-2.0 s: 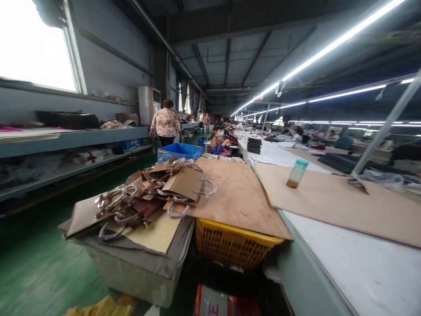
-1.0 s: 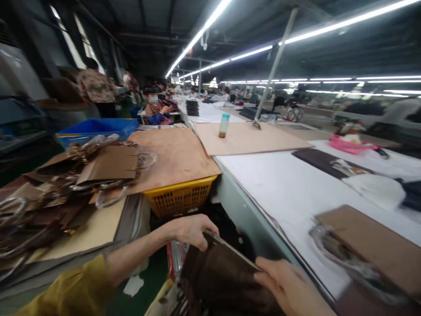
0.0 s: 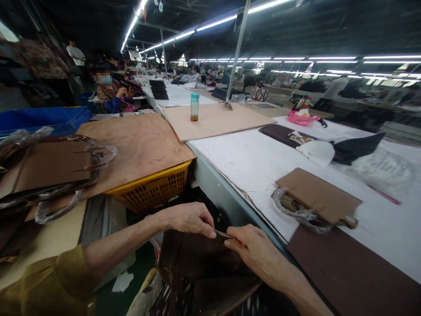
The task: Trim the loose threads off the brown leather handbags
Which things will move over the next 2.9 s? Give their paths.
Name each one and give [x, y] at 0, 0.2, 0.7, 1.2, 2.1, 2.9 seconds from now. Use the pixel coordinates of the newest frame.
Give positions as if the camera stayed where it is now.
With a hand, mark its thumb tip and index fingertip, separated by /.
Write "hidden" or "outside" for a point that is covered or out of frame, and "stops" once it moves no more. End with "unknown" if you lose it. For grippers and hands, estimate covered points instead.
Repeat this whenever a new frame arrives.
brown leather handbag: [205, 268] [206, 268] [206, 267] [203, 261] [194, 266] [185, 263]
left hand: [214, 236]/[212, 238] [216, 236]/[212, 240] [216, 230]/[208, 236] [192, 229]/[196, 226] [192, 229]/[195, 236] [186, 233]/[189, 235]
right hand: [229, 240]/[237, 253] [229, 240]/[239, 253] [222, 230]/[228, 241] [222, 231]/[234, 243] [202, 231]/[207, 238] [201, 231]/[206, 245]

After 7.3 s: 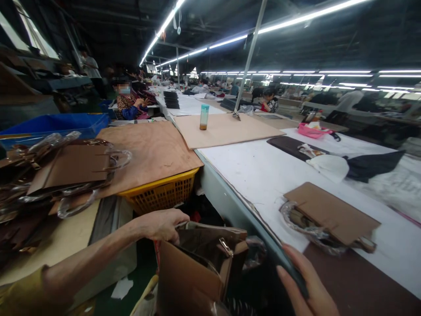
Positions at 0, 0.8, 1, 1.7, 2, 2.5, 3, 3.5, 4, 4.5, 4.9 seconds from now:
brown leather handbag: [201, 268] [197, 279] [195, 279] [196, 281] [203, 291] [208, 292] [206, 287] [206, 285] [205, 287] [201, 282] [200, 279]
left hand: [175, 245]/[183, 239] [168, 257]/[189, 253] [169, 259]/[189, 256] [188, 250]/[204, 239] [205, 255]/[214, 254] [209, 255]/[210, 265] [206, 259]/[214, 266] [204, 258]/[225, 261] [205, 259]/[226, 266] [200, 260]/[205, 272] [202, 250]/[196, 261]
right hand: [271, 268]/[274, 242] [236, 251]/[223, 239] [237, 255]/[224, 253] [227, 263]/[218, 260] [231, 263]/[219, 255] [228, 262]/[219, 246] [230, 251]/[220, 236] [229, 249]/[218, 236] [229, 249]/[218, 237] [229, 254]/[219, 252] [225, 245]/[216, 247]

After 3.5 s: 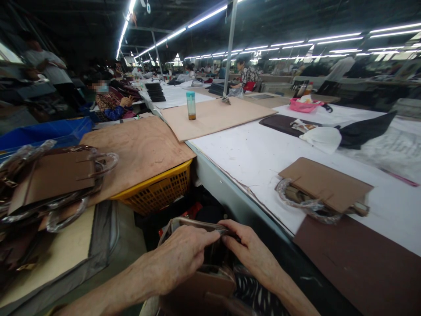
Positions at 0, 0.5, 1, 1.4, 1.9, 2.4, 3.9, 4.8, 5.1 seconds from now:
brown leather handbag: [203, 276] [202, 278] [198, 274] [197, 271] [188, 267] [190, 261] [193, 265] stops
left hand: [199, 250]/[221, 249] [200, 251]/[222, 254] [196, 252]/[201, 264] [197, 242]/[193, 254] [183, 224]/[183, 231] [188, 219]/[185, 224] [188, 221]/[192, 223] [190, 228]/[201, 218] [185, 229]/[197, 215]
right hand: [225, 237]/[213, 225] [224, 237]/[213, 226] [224, 242]/[214, 241] [220, 234]/[211, 237] [216, 234]/[214, 245] [222, 231]/[226, 245] [230, 233]/[223, 239] [203, 228]/[208, 241] [237, 236]/[238, 255]

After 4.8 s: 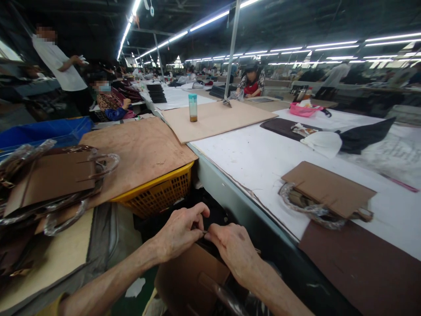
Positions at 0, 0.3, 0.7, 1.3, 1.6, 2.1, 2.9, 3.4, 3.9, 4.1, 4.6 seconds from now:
brown leather handbag: [194, 276] [198, 276] [198, 278] [198, 285] [216, 269] [232, 250] [209, 274] [212, 270] [210, 272] stops
left hand: [196, 233]/[207, 223] [190, 234]/[202, 220] [192, 236]/[204, 224] [198, 246]/[211, 243] [205, 234]/[208, 206] [216, 236]/[209, 196] [194, 245]/[210, 234] [198, 247]/[214, 235] [199, 245]/[212, 235] stops
right hand: [209, 233]/[214, 247] [244, 243]/[245, 262] [247, 248]/[241, 259] [207, 249]/[203, 250] [228, 227]/[219, 231] [239, 209]/[237, 214] [228, 236]/[226, 229] [227, 231]/[219, 219] [220, 231]/[217, 230] [217, 231]/[217, 233] [218, 230]/[218, 238]

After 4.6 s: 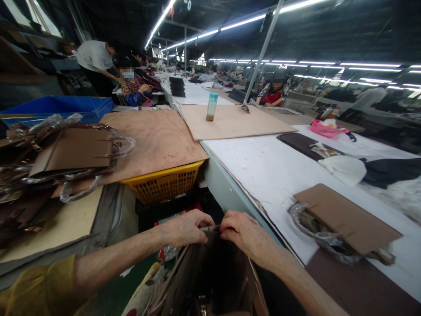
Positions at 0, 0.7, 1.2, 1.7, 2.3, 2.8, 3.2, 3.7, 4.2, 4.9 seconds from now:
brown leather handbag: [212, 277] [209, 276] [213, 276] [211, 277] [212, 279] [211, 282] [210, 278] [209, 280] [211, 262] [220, 265]
left hand: [206, 244]/[217, 239] [206, 243]/[214, 242] [204, 241]/[214, 242] [209, 240]/[214, 239] [219, 235]/[216, 239] [218, 235]/[215, 237] [207, 231]/[210, 236] [199, 228]/[199, 226] [199, 226]/[204, 216] [225, 229]/[225, 231]
right hand: [225, 235]/[224, 243] [226, 233]/[228, 229] [230, 237]/[228, 240] [229, 234]/[230, 241] [227, 233]/[232, 242] [222, 235]/[220, 233] [214, 231]/[217, 236] [213, 231]/[211, 236] [230, 220]/[237, 227] [238, 227]/[244, 234]

